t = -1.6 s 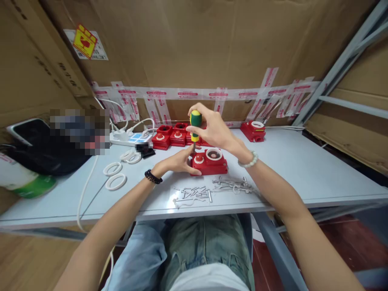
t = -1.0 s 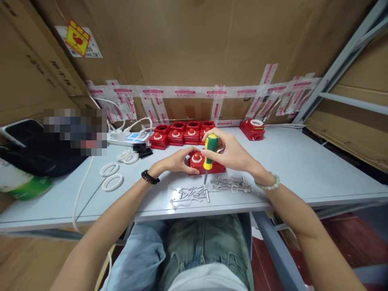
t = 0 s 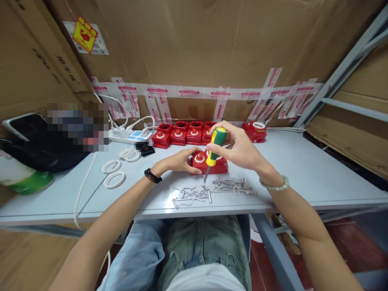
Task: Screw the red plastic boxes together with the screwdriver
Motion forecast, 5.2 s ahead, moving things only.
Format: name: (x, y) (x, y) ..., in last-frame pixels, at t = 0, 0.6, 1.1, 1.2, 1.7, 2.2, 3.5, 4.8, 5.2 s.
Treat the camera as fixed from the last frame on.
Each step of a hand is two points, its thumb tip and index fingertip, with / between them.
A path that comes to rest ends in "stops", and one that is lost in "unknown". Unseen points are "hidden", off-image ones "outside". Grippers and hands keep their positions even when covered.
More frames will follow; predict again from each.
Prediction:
green and yellow screwdriver: (213, 154) (213, 151) (212, 151) (212, 151) (212, 135) (212, 136) (202, 139) (198, 137) (197, 138)
left hand: (201, 173)/(206, 153) (205, 181)/(209, 148) (205, 187)/(205, 142) (205, 187)/(205, 142) (200, 178)/(200, 152) (199, 177)/(201, 154) (200, 172)/(203, 148) (202, 150)/(192, 148) (201, 150)/(192, 150)
right hand: (206, 150)/(211, 135) (206, 147)/(212, 134) (205, 147)/(211, 134) (205, 147)/(211, 134) (207, 127)/(214, 119) (206, 129)/(214, 121) (192, 136)/(198, 126) (193, 138)/(189, 118) (190, 140)/(187, 117)

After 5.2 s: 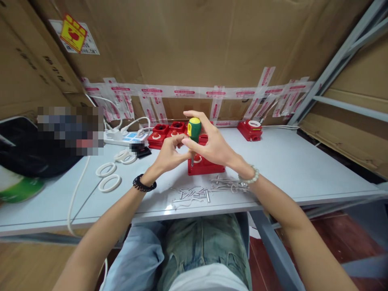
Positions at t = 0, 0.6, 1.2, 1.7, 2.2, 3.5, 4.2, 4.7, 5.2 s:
green and yellow screwdriver: (193, 137) (194, 138) (195, 138) (194, 138) (193, 138) (195, 140) (229, 130) (227, 135) (231, 134)
red plastic box with white ring: (206, 162) (206, 162) (206, 162) (206, 162) (206, 162) hidden (185, 161) stops
right hand: (186, 140)/(183, 117) (188, 141)/(185, 118) (186, 143)/(184, 115) (190, 142)/(182, 118) (190, 143)/(184, 119) (185, 142)/(193, 123) (224, 127)/(230, 113) (224, 138)/(218, 134) (222, 135)/(221, 133)

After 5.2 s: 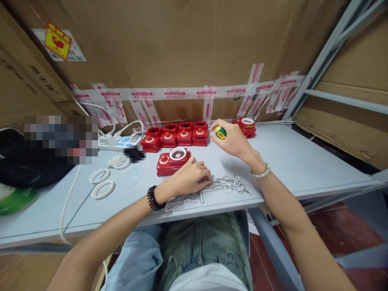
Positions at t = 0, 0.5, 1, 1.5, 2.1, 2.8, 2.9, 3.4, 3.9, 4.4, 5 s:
green and yellow screwdriver: (221, 133) (232, 126) (235, 130) (225, 138) (226, 134) (228, 130) (228, 130) (227, 131) (246, 131) (233, 128) (232, 128)
white string with metal pin: (215, 181) (205, 145) (209, 151) (215, 165) (215, 164) (215, 165) (215, 165) (215, 165) (209, 166) stops
left hand: (211, 181)/(208, 183) (193, 149)/(192, 151) (201, 152)/(199, 153) (205, 168)/(204, 169) (215, 161)/(207, 160) (205, 159)/(207, 162) (205, 159)/(208, 160) (203, 159)/(206, 163) (193, 137)/(191, 140) (192, 140)/(192, 143) (193, 140)/(192, 145)
right hand: (212, 134)/(211, 133) (216, 127)/(220, 130) (220, 137)/(229, 141) (220, 144)/(219, 144) (222, 139)/(218, 138) (222, 133)/(218, 132) (221, 133)/(218, 132) (221, 134)/(217, 133) (255, 106)/(253, 121) (246, 105)/(242, 119) (244, 109)/(244, 120)

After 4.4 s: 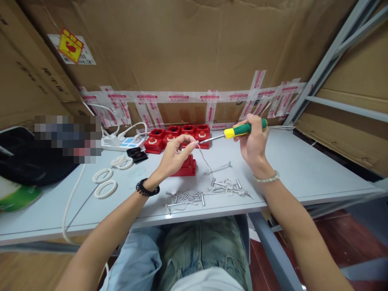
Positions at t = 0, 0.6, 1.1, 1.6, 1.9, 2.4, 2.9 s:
green and yellow screwdriver: (235, 132) (234, 132) (236, 134) (236, 137) (234, 134) (231, 133) (229, 137)
red plastic box with white ring: (179, 166) (179, 166) (179, 166) (179, 166) (179, 166) (178, 164) (178, 151)
left hand: (195, 142)/(195, 146) (196, 143)/(195, 148) (196, 143)/(194, 147) (195, 141)/(193, 150) (197, 144)/(195, 148) (188, 174)/(189, 151) (186, 162)/(181, 138)
right hand: (248, 110)/(245, 124) (246, 115)/(246, 125) (249, 117)/(247, 127) (248, 123)/(248, 131) (245, 117)/(245, 126) (240, 121)/(241, 126) (236, 123)/(238, 131)

